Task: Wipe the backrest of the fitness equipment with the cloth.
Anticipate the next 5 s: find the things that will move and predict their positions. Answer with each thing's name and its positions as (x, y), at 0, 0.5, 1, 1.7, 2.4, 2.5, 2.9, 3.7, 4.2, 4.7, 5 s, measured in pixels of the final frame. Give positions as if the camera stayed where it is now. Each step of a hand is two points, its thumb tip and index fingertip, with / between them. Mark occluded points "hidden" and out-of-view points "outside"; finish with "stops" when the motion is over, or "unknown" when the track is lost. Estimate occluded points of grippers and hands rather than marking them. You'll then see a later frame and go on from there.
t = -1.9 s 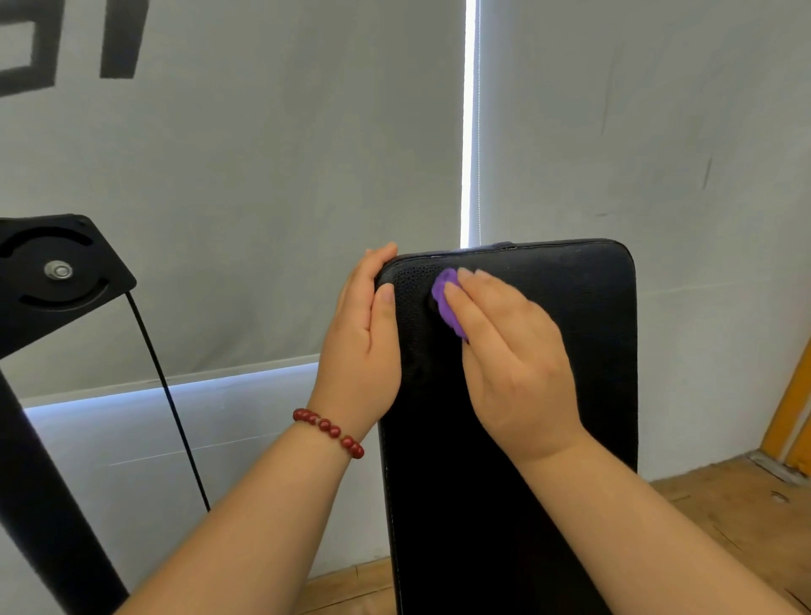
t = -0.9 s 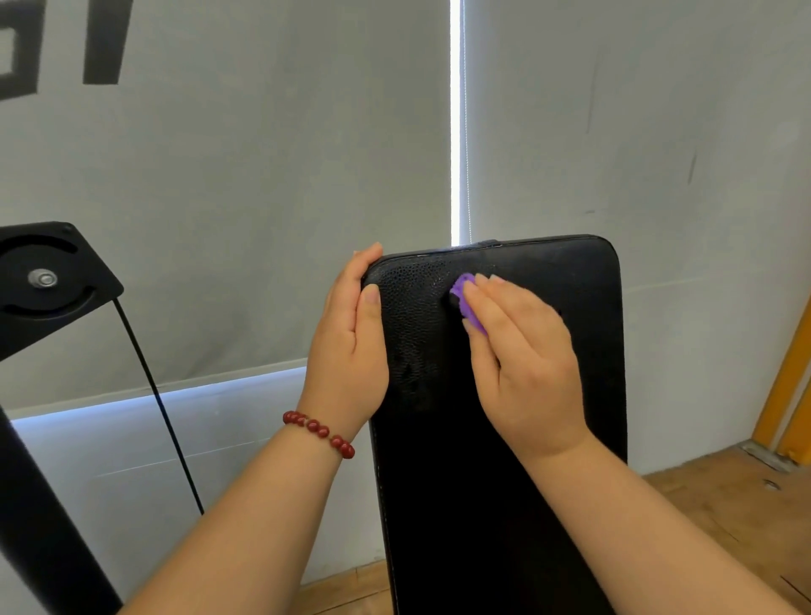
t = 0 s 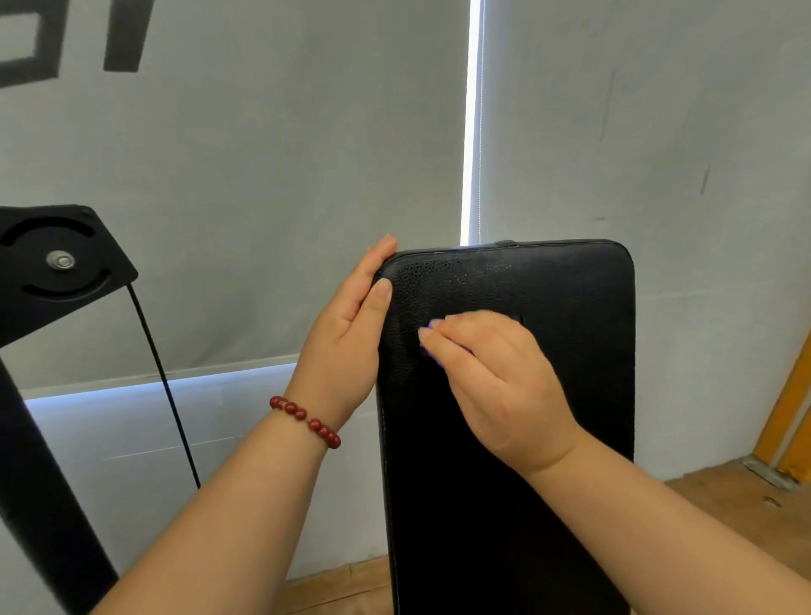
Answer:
purple and black cloth: (446, 337) (433, 300) (431, 298) (398, 332) (396, 324) (402, 361) (404, 363) (401, 342) (416, 379) (428, 430) (399, 391)
left hand: (384, 280)/(397, 238) (372, 326)/(364, 273) (372, 328)/(367, 276) (371, 329)/(366, 279) (375, 340)/(372, 291) (374, 342)/(371, 295) (376, 357)/(375, 306) (382, 365)/(374, 310) (386, 383)/(375, 331) (383, 403)/(375, 350) (382, 407)/(376, 351)
right hand: (447, 347)/(430, 319) (411, 348)/(398, 300) (424, 291)/(424, 285) (421, 337)/(406, 311) (421, 334)/(403, 309) (425, 371)/(407, 347) (424, 376)/(407, 355) (417, 344)/(406, 332) (434, 385)/(421, 376) (443, 439)/(433, 424) (413, 399)/(406, 389)

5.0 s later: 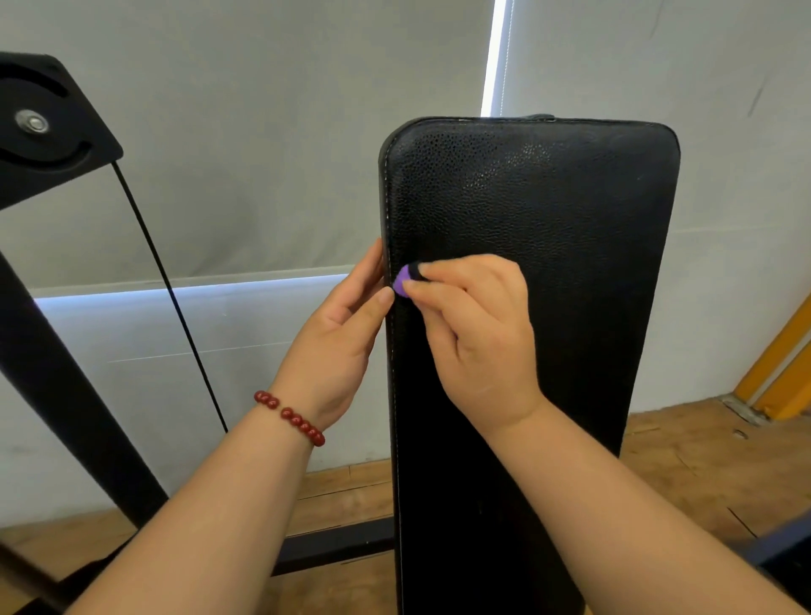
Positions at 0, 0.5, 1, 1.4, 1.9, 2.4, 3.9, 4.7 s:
purple and black cloth: (409, 278) (398, 350) (426, 357) (452, 357) (456, 366) (432, 358) (449, 349) (436, 397)
left hand: (390, 296)/(385, 241) (388, 307)/(384, 257) (395, 309)/(382, 257) (408, 318)/(386, 266) (404, 319)/(387, 266) (399, 340)/(387, 285) (397, 371)/(386, 323) (403, 391)/(399, 364)
right hand: (423, 288)/(416, 276) (415, 354)/(402, 345) (438, 361)/(427, 353) (467, 364)/(454, 351) (467, 373)/(459, 344) (447, 360)/(438, 339) (462, 348)/(452, 338) (443, 395)/(431, 383)

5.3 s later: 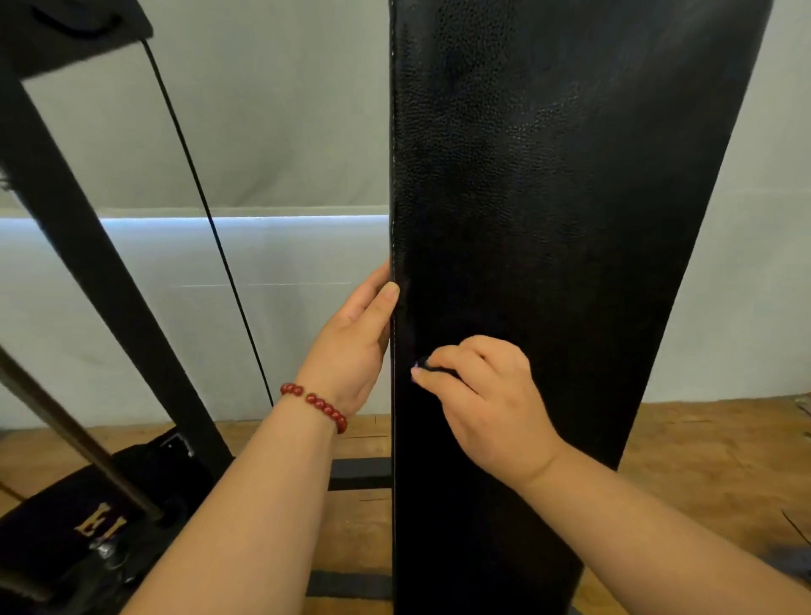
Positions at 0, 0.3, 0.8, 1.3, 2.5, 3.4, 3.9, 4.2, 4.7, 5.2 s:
purple and black cloth: (424, 366) (410, 337) (410, 397) (413, 424) (418, 471) (448, 453) (443, 455) (441, 468) (441, 482) (423, 521)
left hand: (393, 287)/(405, 261) (395, 302)/(408, 271) (393, 310)/(406, 278) (408, 352)/(400, 307) (414, 397)/(404, 338) (413, 396)/(406, 351) (409, 420)/(397, 374) (410, 448)/(396, 397) (405, 470)/(394, 421) (402, 480)/(391, 434)
right hand: (433, 364)/(417, 358) (426, 337)/(412, 331) (411, 401)/(395, 391) (419, 426)/(402, 416) (418, 477)/(404, 467) (430, 479)/(415, 449) (436, 481)/(419, 456) (438, 495)/(417, 470) (437, 510)/(419, 482) (425, 546)/(404, 521)

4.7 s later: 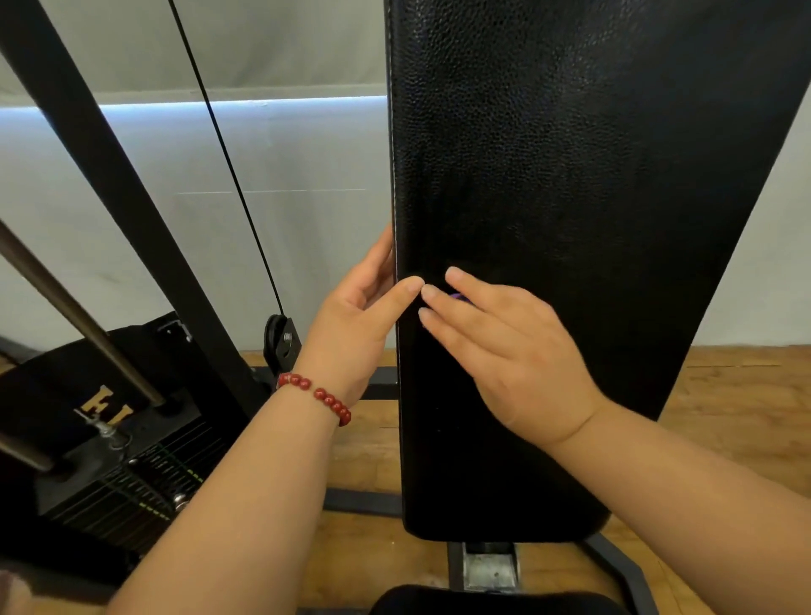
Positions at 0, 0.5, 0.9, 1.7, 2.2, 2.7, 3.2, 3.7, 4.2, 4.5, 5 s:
purple and black cloth: (460, 298) (435, 359) (452, 383) (426, 276) (460, 299) (470, 321) (474, 330) (431, 362) (432, 360) (444, 311) (434, 331)
left hand: (412, 286)/(399, 228) (408, 302)/(396, 249) (390, 334)/(392, 293) (439, 257)/(420, 238) (472, 295)/(467, 242) (476, 313)/(470, 254) (485, 330)/(475, 277) (462, 364)/(468, 317) (461, 364)/(464, 315) (472, 317)/(461, 261) (478, 329)/(472, 275)
right hand: (454, 334)/(430, 299) (437, 388)/(411, 359) (436, 366)/(429, 344) (506, 310)/(525, 246) (501, 330)/(512, 267) (506, 332)/(517, 271) (519, 338)/(530, 281) (516, 349)/(527, 289) (499, 354)/(521, 290) (502, 365)/(520, 298) (517, 386)/(538, 331)

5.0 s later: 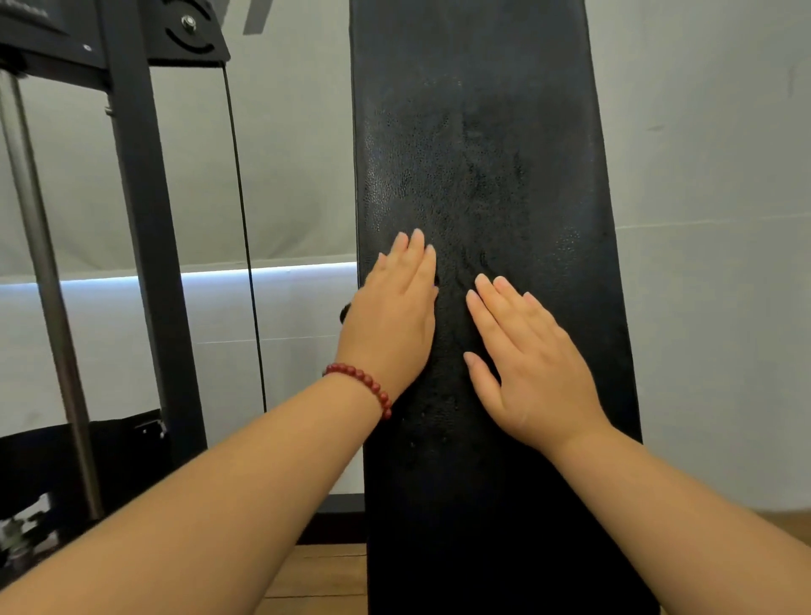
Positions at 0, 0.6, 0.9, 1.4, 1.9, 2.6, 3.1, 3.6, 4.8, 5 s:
purple and black cloth: (390, 302) (380, 395) (370, 360) (422, 391) (434, 408) (422, 363) (388, 371) (362, 412) (452, 465) (452, 470)
left hand: (425, 285)/(418, 253) (446, 401)/(462, 356) (434, 341)/(432, 296) (498, 388)/(496, 343) (514, 405)/(518, 362) (447, 359)/(440, 322) (400, 369)/(403, 325) (438, 397)/(435, 349) (433, 472)/(458, 432) (444, 497)/(466, 445)
right hand: (471, 344)/(478, 287) (490, 394)/(500, 332) (493, 396)/(503, 335) (530, 408)/(556, 344) (539, 412)/(572, 347) (533, 422)/(561, 351) (511, 431)/(535, 365) (511, 433)/(536, 370) (507, 457)/(533, 393) (510, 487)/(533, 421)

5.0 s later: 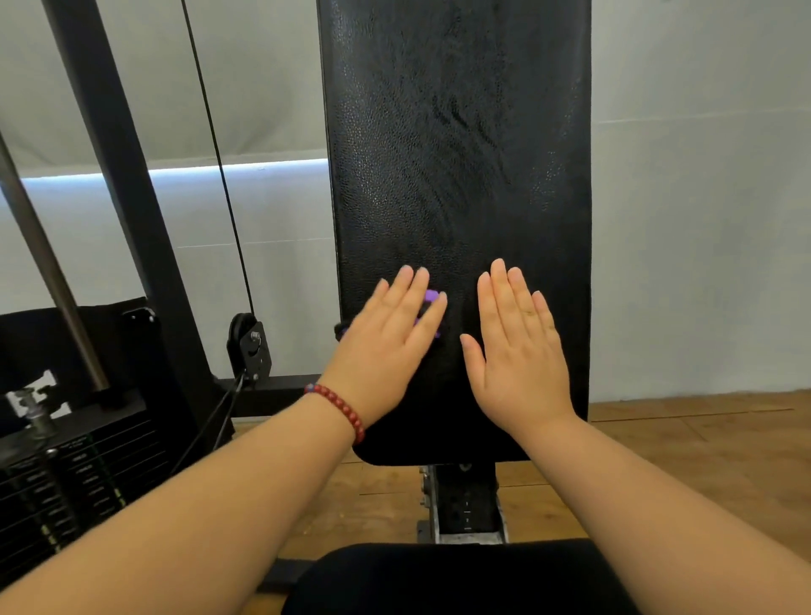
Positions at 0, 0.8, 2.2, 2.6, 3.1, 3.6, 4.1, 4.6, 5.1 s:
purple and black cloth: (418, 313) (415, 314) (420, 434) (434, 435) (466, 432) (471, 387) (497, 316) (523, 277) (537, 287)
left hand: (410, 334)/(431, 294) (394, 331)/(421, 291) (385, 466)/(441, 414) (397, 475)/(451, 421) (436, 460)/(488, 417) (445, 414)/(495, 366) (479, 338)/(521, 288) (499, 301)/(517, 271) (518, 323)/(534, 291)
right hand: (468, 325)/(492, 269) (469, 344)/(491, 289) (462, 387)/(486, 329) (464, 394)/(486, 335) (497, 367)/(515, 305) (502, 375)/(518, 313) (526, 323)/(558, 262) (527, 324)/(568, 265) (531, 343)/(578, 286)

